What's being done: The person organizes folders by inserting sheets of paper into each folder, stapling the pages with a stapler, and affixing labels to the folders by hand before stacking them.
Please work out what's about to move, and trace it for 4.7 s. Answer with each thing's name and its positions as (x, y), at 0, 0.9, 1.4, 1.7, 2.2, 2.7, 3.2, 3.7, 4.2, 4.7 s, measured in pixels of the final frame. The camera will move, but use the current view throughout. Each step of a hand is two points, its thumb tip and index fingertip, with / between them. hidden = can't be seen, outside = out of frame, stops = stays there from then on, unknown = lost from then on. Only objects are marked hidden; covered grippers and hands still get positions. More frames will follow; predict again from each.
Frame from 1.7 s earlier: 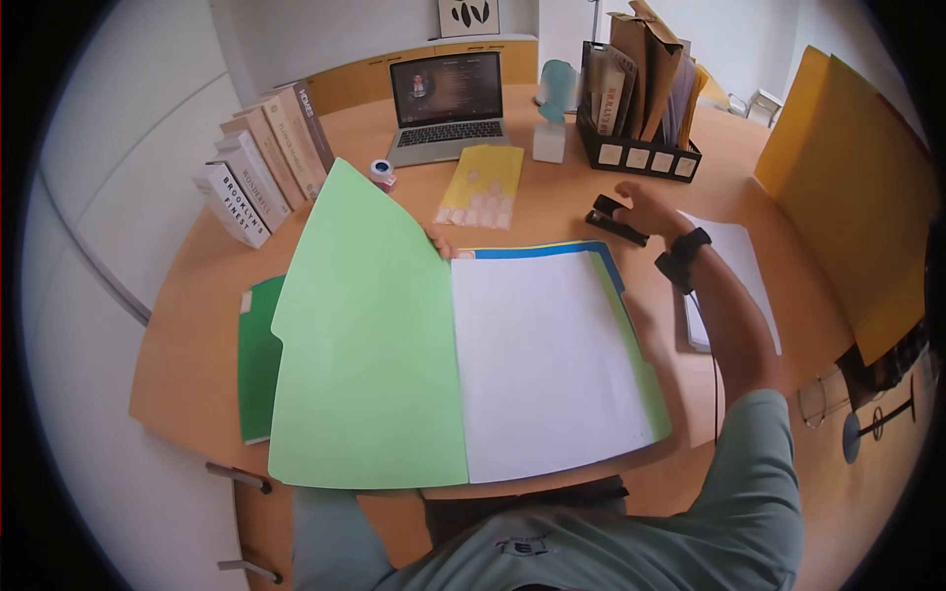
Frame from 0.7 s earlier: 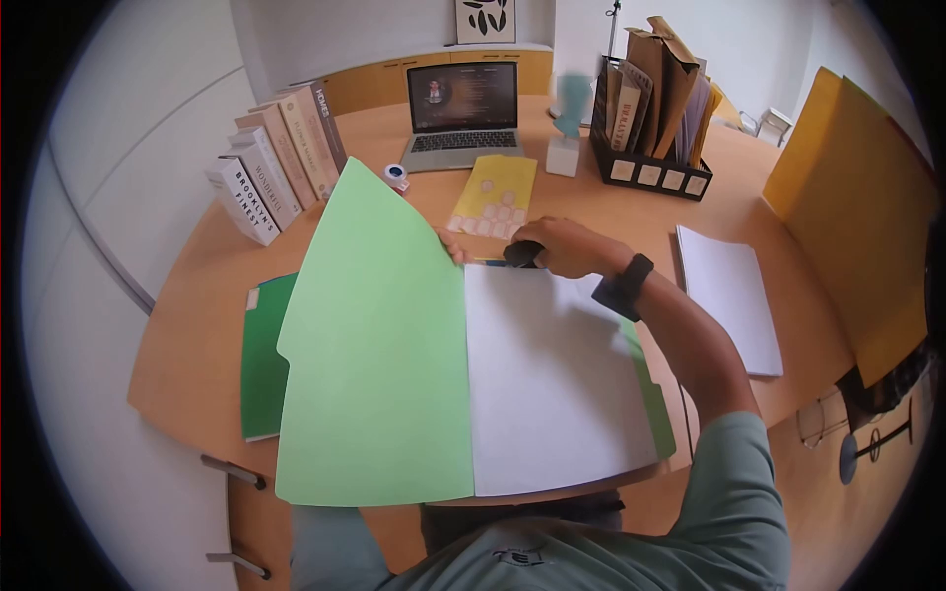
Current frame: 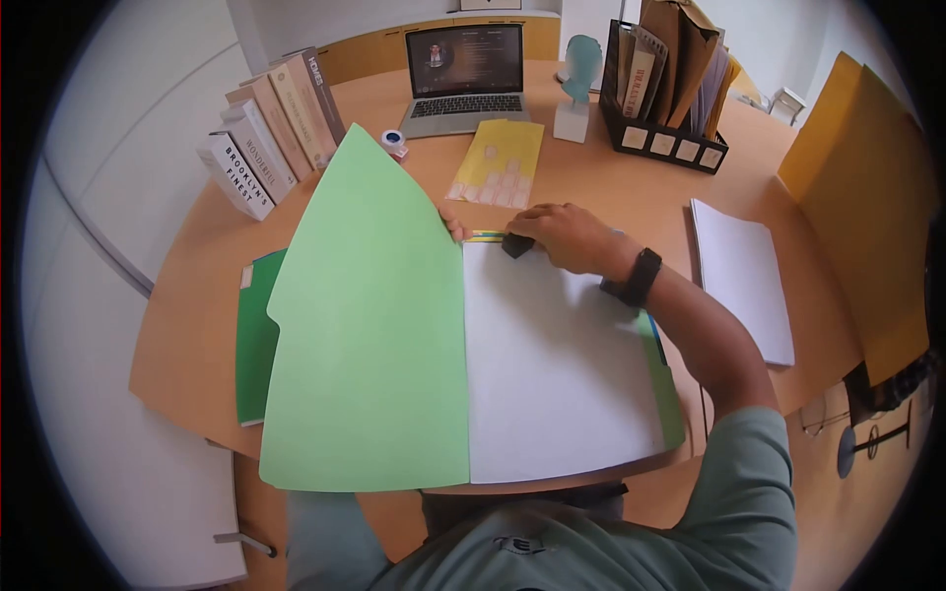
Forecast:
black stapler: (520, 242) (605, 180) (636, 194) stops
green folder: (464, 355) (455, 347) (564, 346) (558, 352) (545, 343) (542, 342) (534, 339) (559, 348) (288, 312) (296, 316)
left hand: (412, 192)/(433, 194) (415, 196)/(437, 200) (476, 229)/(457, 217) (477, 249)/(458, 230) (440, 228)/(446, 234) (434, 226)/(448, 229) (448, 216)/(456, 213) (508, 242)/(513, 252) (226, 299)/(234, 303) (239, 304)/(242, 304)
right hand: (543, 239)/(516, 228) (619, 182)/(601, 164) (660, 123)/(653, 114) (573, 160)/(566, 152) (519, 199)/(520, 194) (516, 194)/(520, 193) (472, 199)/(472, 194) (542, 147)/(543, 146) (676, 162)/(651, 156) (672, 179)/(650, 173)

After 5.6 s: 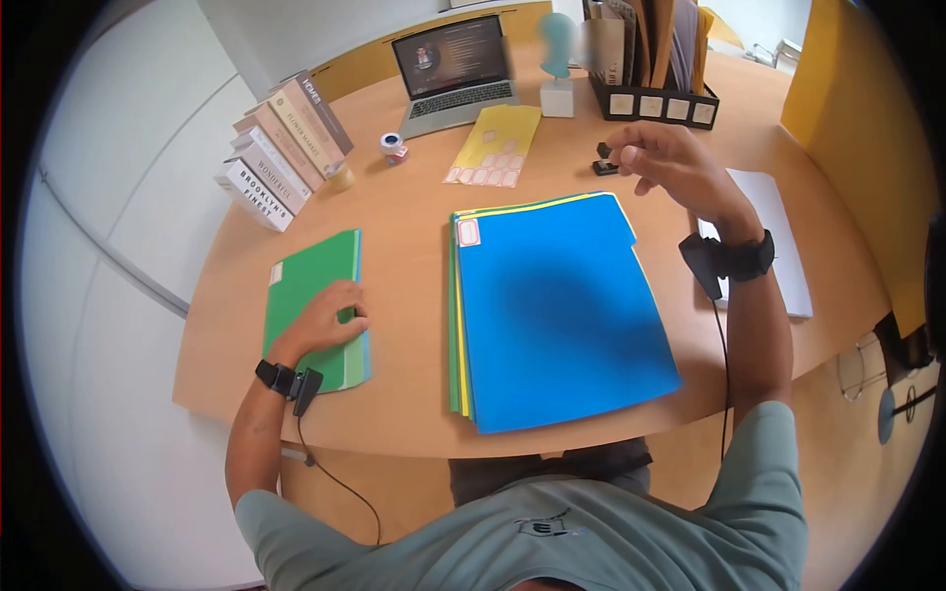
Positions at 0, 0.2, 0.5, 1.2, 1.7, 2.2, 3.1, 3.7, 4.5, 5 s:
green folder: (315, 307) (269, 323) stops
blue folder: (565, 310) (565, 310) (564, 315) (554, 321) (457, 316) (459, 315) stops
white paper sheet: (766, 241) (766, 241) (766, 241) (766, 241) (766, 241) (746, 234) (755, 169) (555, 293) (545, 307) (538, 311)
left hand: (365, 323)/(361, 315) (404, 276)/(404, 269) (513, 227)/(511, 208) (506, 215)/(501, 191) (410, 190)/(448, 176) (409, 192)/(444, 182) (409, 196)/(438, 188) (406, 199)/(434, 190) unknown
right hand: (624, 148)/(615, 150) (644, 178)/(633, 179) (655, 204)/(645, 202) (582, 167)/(581, 184) (544, 241)/(522, 217) (774, 227)/(782, 226) (809, 133)/(804, 141) (612, 217)/(617, 230) (606, 236)/(614, 248) (605, 244)/(610, 257)

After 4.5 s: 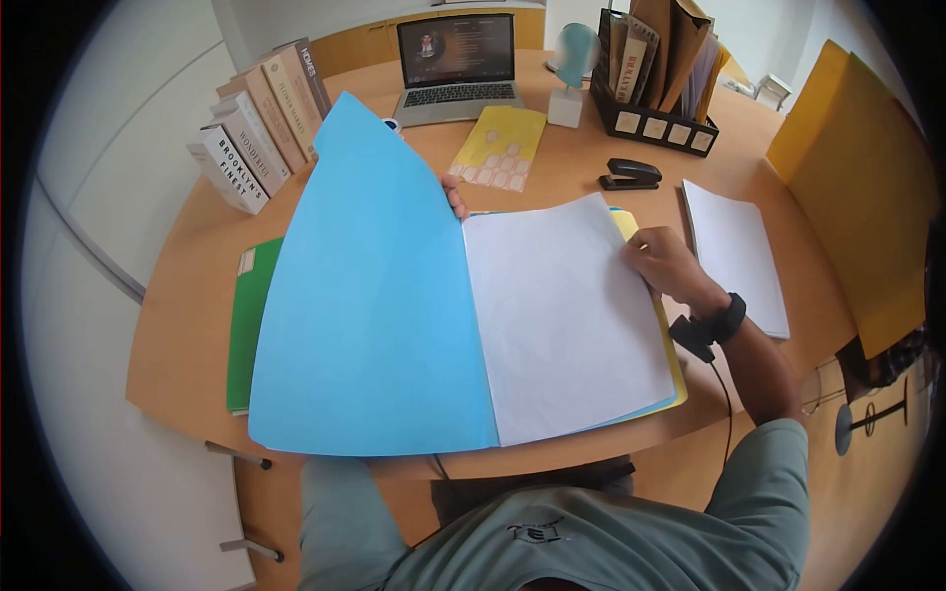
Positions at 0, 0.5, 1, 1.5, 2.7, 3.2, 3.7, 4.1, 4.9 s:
black stapler: (631, 174) (631, 174) (631, 174) (631, 174) (534, 194) (537, 204) (532, 218) (537, 208) (620, 166)
blue folder: (472, 326) (470, 326) (471, 328) (473, 328) (477, 330) (474, 328) (471, 327) (472, 327) (575, 302)
right hand: (628, 252)/(630, 263) (629, 259)/(628, 272) (628, 262)/(632, 258) (644, 210)/(649, 197) (555, 194)/(537, 183) (556, 206)/(526, 191) (548, 219)/(526, 207) (555, 206)/(536, 198) (621, 114)/(620, 118)

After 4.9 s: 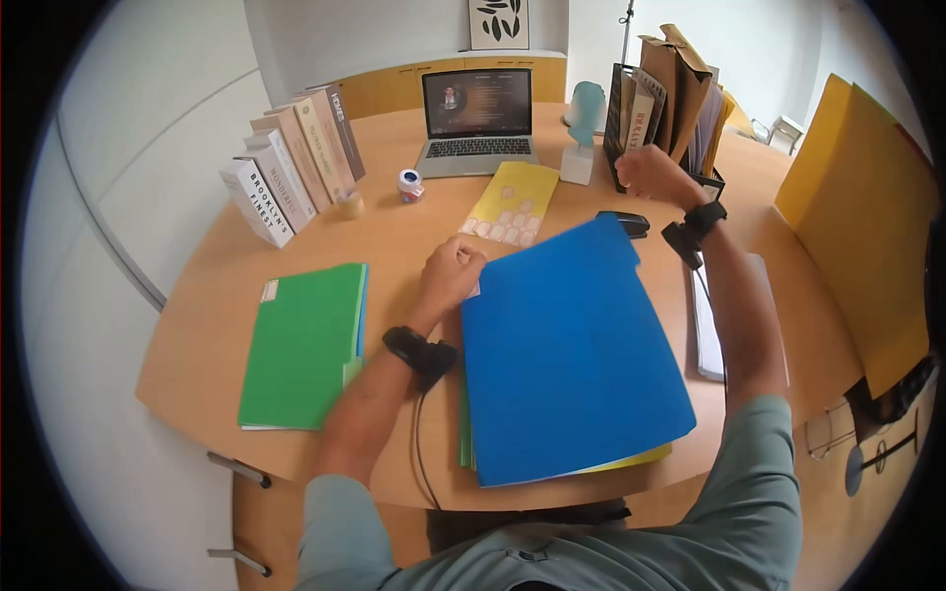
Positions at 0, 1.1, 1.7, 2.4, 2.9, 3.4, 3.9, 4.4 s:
blue folder: (573, 355) (552, 374) (558, 374) (569, 356) (315, 322) (304, 342) (282, 340) (282, 340)
yellow folder: (636, 460) (636, 460) (636, 460) (636, 460) (636, 460) (636, 460) (636, 460) (571, 378)
left hand: (482, 256)/(472, 258) (466, 257)/(465, 264) (471, 247)/(471, 243) (528, 261)/(532, 267) (253, 277)/(262, 282) (245, 315)/(246, 321) (510, 249)/(511, 246) (534, 278)/(535, 272)
right hand: (625, 175)/(624, 179) (509, 245)/(526, 237) (485, 256)/(483, 243) (537, 200)/(541, 201) (636, 191)/(618, 194) (652, 224)/(634, 227) (659, 264)/(646, 266) (648, 271)/(638, 273)

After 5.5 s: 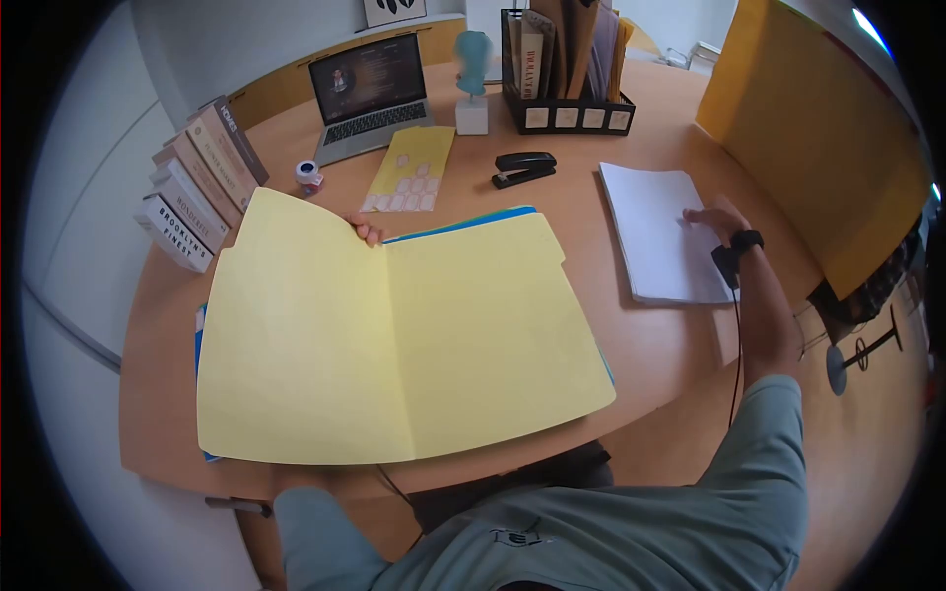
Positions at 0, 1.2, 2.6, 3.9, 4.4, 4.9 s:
black stapler: (525, 168) (525, 168) (525, 168) (525, 168) (512, 171) (432, 208)
white paper sheet: (665, 233) (684, 220) (483, 328) (481, 338) stops
left hand: (345, 220)/(365, 202) (341, 226)/(361, 208) (335, 236)/(357, 220) stops
right hand: (690, 217)/(703, 216) (730, 184)/(729, 189) (543, 262)/(548, 268) (552, 239)/(554, 244) (524, 171)/(507, 151) (446, 204)/(427, 188)

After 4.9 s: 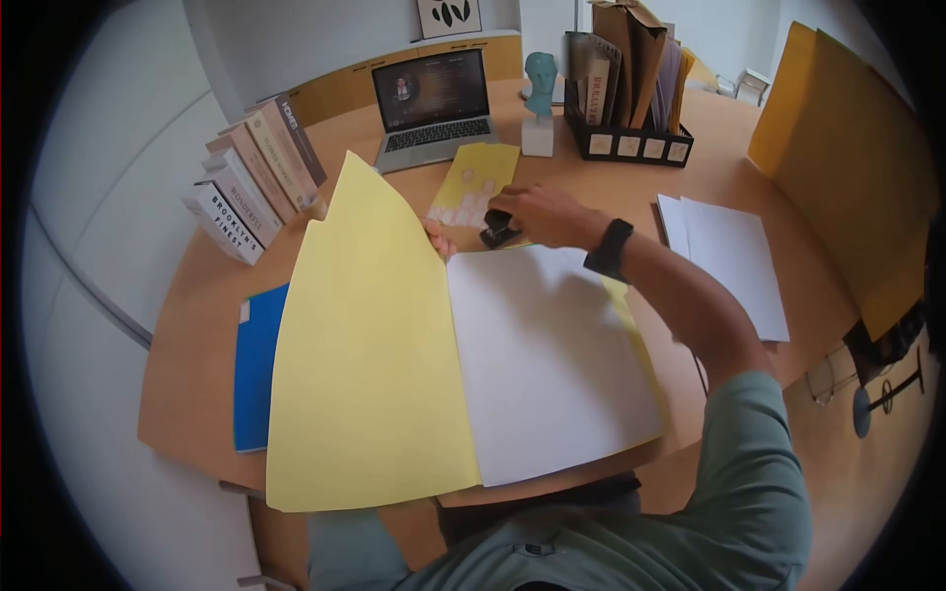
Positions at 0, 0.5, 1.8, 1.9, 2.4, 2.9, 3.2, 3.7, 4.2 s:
black stapler: (503, 228) (497, 239) (542, 200) (560, 195) (592, 196) stops
yellow folder: (458, 366) (458, 365) (447, 365) (448, 361) (544, 354) (534, 357) (534, 357) (549, 352) (537, 354)
left hand: (398, 239)/(432, 230) (399, 238)/(429, 230) (409, 232)/(432, 234) (423, 231)/(440, 233) (456, 256)/(440, 256) (447, 251)/(439, 257) (441, 247)/(435, 252) (438, 230)/(438, 229) (481, 256)/(485, 263)
right hand: (517, 226)/(498, 208) (516, 241)/(489, 229) (554, 200)/(542, 188) (571, 195)/(562, 185) (525, 167)/(531, 168) (474, 225)/(478, 218) (474, 225)/(480, 220) (451, 255)/(453, 244) (493, 209)/(490, 200)

